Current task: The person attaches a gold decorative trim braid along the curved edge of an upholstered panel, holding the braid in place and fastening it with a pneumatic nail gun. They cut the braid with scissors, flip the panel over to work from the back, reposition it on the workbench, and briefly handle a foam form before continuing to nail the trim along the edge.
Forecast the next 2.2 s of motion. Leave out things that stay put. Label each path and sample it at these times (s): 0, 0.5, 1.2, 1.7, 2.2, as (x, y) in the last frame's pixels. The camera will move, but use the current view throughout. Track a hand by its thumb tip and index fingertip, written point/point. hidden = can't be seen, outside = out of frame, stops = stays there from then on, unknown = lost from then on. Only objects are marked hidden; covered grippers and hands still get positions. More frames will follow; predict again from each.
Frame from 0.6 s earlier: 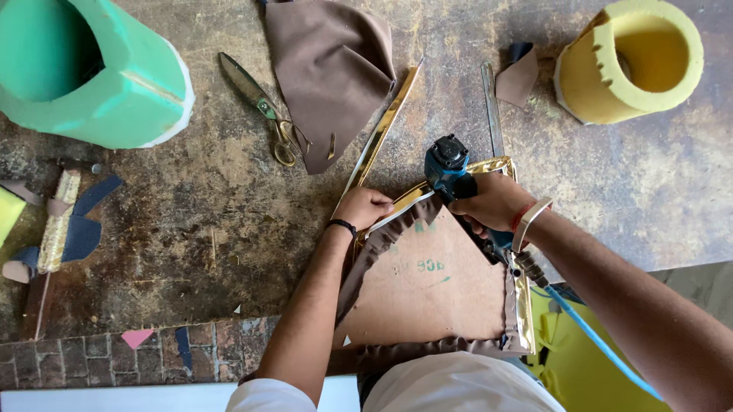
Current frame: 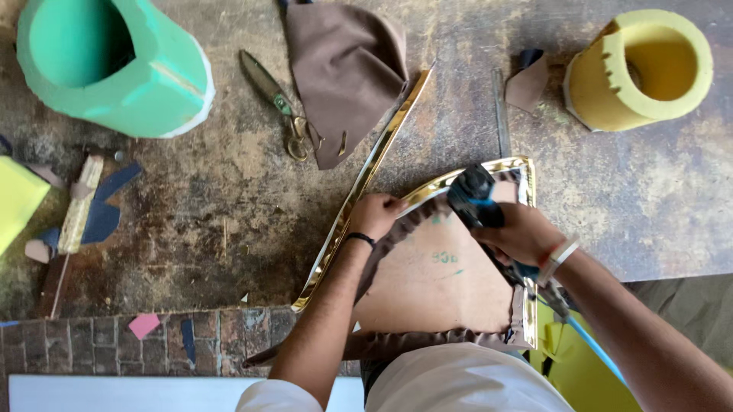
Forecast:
blue pneumatic nail gun: (487, 217) (551, 241) (533, 224) stops
brown upholstered wooden panel: (435, 272) (466, 234) (466, 235) (473, 251) (473, 251)
gold trim braid: (357, 197) (346, 199) (337, 208) (337, 208) (306, 250)
left hand: (409, 201)/(400, 205) (358, 241)/(343, 242) (356, 285)/(348, 228) (404, 320)/(411, 287) (311, 299)/(280, 277)
right hand: (476, 233)/(491, 244) (532, 252)/(540, 252) (532, 349)/(525, 337) (501, 355)/(486, 335) (464, 394)/(460, 386)

